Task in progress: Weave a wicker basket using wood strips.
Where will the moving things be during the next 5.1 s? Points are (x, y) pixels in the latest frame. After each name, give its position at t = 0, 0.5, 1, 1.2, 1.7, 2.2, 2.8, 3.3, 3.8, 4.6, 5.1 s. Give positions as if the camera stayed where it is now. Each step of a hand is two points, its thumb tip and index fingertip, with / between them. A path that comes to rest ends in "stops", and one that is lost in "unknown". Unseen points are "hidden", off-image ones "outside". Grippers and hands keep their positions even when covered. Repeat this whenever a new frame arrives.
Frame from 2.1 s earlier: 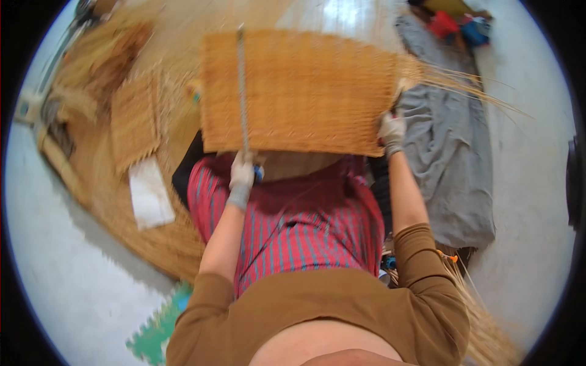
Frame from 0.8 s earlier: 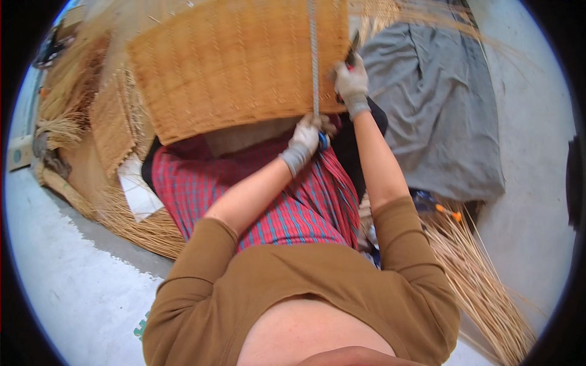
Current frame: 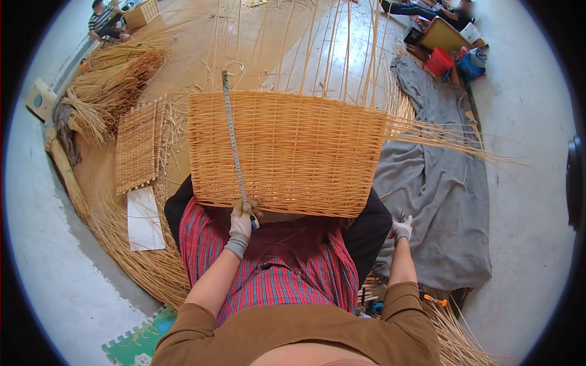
woven wicker basket: (286, 151) (284, 148) (289, 150) (289, 150) (295, 151) (290, 149) (292, 146) (294, 146) (283, 144) stops
blue and white tape measure: (255, 221) (309, 217) (341, 142) (334, 134) (420, 115) (409, 116) (412, 118) (306, 216) (250, 205) (256, 203) (257, 205)
left hand: (248, 202)/(254, 204) (304, 195)/(308, 191) (198, 101)/(199, 89) (199, 95)/(198, 85) (194, 89)/(191, 87) (186, 89)/(185, 88) (197, 93)/(196, 89) (215, 176)/(212, 171) (249, 191)/(260, 196) (260, 191)/(269, 202) (256, 193)/(264, 201)
right hand: (391, 220)/(410, 218) (295, 179)/(294, 181) (316, 123)/(329, 136) (308, 114)/(323, 129) (407, 108)/(415, 119) (400, 113)/(409, 117) (406, 115)/(405, 115) (295, 197)/(294, 206) (266, 138)/(263, 137) (256, 69)/(255, 77) (261, 74)/(256, 73)

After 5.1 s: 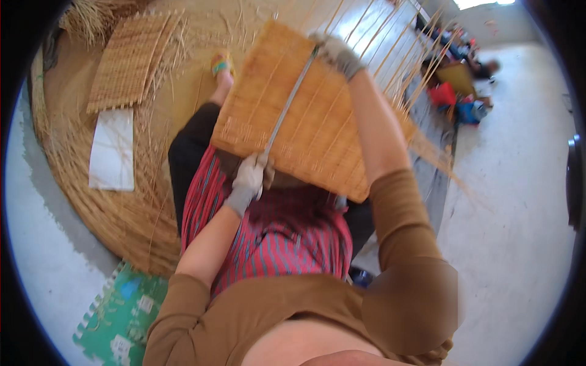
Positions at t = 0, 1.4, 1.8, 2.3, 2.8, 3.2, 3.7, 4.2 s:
woven wicker basket: (307, 112) (308, 121) (305, 120) (297, 118) (305, 121) (301, 121) (307, 122) (302, 126)
blue and white tape measure: (263, 167) (261, 164) (259, 164) (258, 169) (278, 172) (276, 172) (288, 174) (292, 177)
left hand: (264, 153)/(270, 163) (264, 155)/(268, 159) (261, 156)/(266, 159) (260, 161)/(266, 166) (281, 164)/(288, 169) (276, 165)/(283, 170) (289, 168)/(295, 172) (294, 172)/(299, 176)
right hand: (317, 37)/(309, 33) (328, 27)/(319, 29) (329, 26)/(316, 24) (315, 30)/(311, 31) (341, 42)/(344, 43) (337, 39)/(348, 35) (345, 44)/(347, 44) (351, 51)/(354, 52)

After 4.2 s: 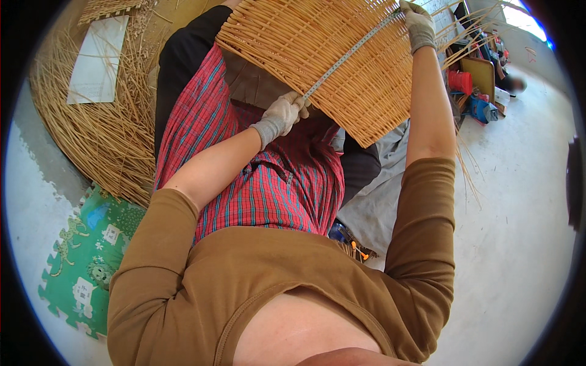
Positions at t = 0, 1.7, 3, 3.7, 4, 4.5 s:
woven wicker basket: (325, 55) (329, 58) (338, 67) (334, 57) (342, 69) (345, 70)
blue and white tape measure: (299, 104) (314, 119) (280, 122) (240, 120) (261, 128) (281, 129)
left hand: (303, 100)/(308, 106) (322, 113)/(326, 119) (298, 91)/(291, 93) (265, 92)/(258, 85) (281, 98)/(275, 95) (295, 93)/(291, 93)
right hand: (401, 3)/(402, 5) (424, 27)/(417, 28) (297, 192)/(305, 190) (289, 176)/(303, 173) (336, 158)/(339, 168) (342, 171)/(338, 167)

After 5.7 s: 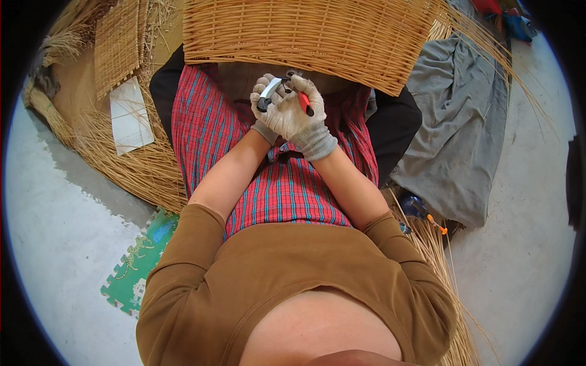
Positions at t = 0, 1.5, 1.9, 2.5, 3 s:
woven wicker basket: (307, 35) (307, 35) (307, 10) (294, 26) (316, 29)
blue and white tape measure: hidden hidden (383, 120) (339, 98) (296, 109)
left hand: (263, 90)/(265, 85) (388, 108)/(380, 71) (270, 97)/(277, 57) (258, 128)/(263, 88) (391, 21)/(408, 8)
right hand: (299, 76)/(274, 77) (383, 123)/(380, 96) (383, 102)/(386, 94) (329, 89)/(327, 95) (287, 92)/(286, 99)

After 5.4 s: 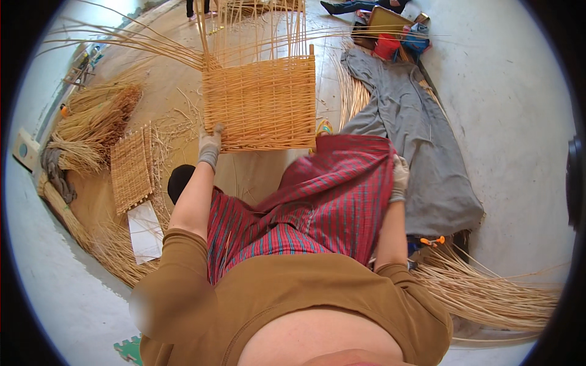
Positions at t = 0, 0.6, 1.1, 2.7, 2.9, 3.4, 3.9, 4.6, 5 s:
woven wicker basket: (259, 102) (266, 118) (268, 115) (297, 94) (265, 104) (273, 109) (271, 110) (273, 100) (274, 90)
left hand: (221, 124)/(207, 123) (227, 143)/(212, 142) (223, 149)/(211, 145) (253, 107)/(240, 95) (202, 114)/(201, 116) (199, 48)/(220, 52) (200, 49)/(211, 53) (193, 59)/(212, 55) (199, 53)/(217, 52)
right hand: (396, 156)/(390, 157) (330, 149)/(341, 131) (302, 151)/(295, 149) (332, 56)/(343, 55) (308, 43)/(312, 51) (320, 50)/(322, 58) (316, 49)/(322, 51) (343, 68)/(328, 61) (347, 56)/(323, 60)

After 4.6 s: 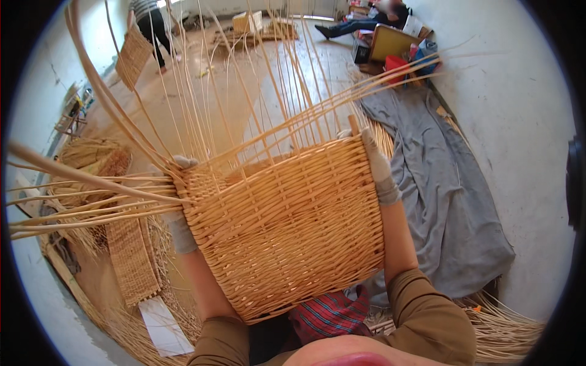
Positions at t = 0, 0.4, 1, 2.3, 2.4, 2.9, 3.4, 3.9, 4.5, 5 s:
woven wicker basket: (286, 224) (286, 221) (280, 216) (277, 220) (276, 220) (288, 214) (279, 221) (268, 196) (279, 199) (275, 208)
blue and white tape measure: (375, 357) (375, 357) (375, 357) (375, 357) (375, 357) (375, 357) (375, 357) (375, 357) (375, 357) (360, 358)
left hand: (150, 179)/(176, 161) (156, 164)/(182, 154) (167, 195)/(170, 184) (355, 151)/(347, 131) (359, 152)/(348, 130) (355, 148)/(349, 134) (350, 184)/(340, 151) (215, 270)/(212, 251) (223, 260)/(217, 242) (227, 274)/(217, 254)
right hand: (369, 133)/(348, 127) (384, 130)/(348, 138) (357, 136)/(343, 132) (378, 129)/(349, 129) (378, 128)/(348, 129) (372, 128)/(349, 139) (384, 149)/(356, 149) (386, 320)/(378, 317) (352, 293)/(351, 287) (352, 350)/(352, 346)

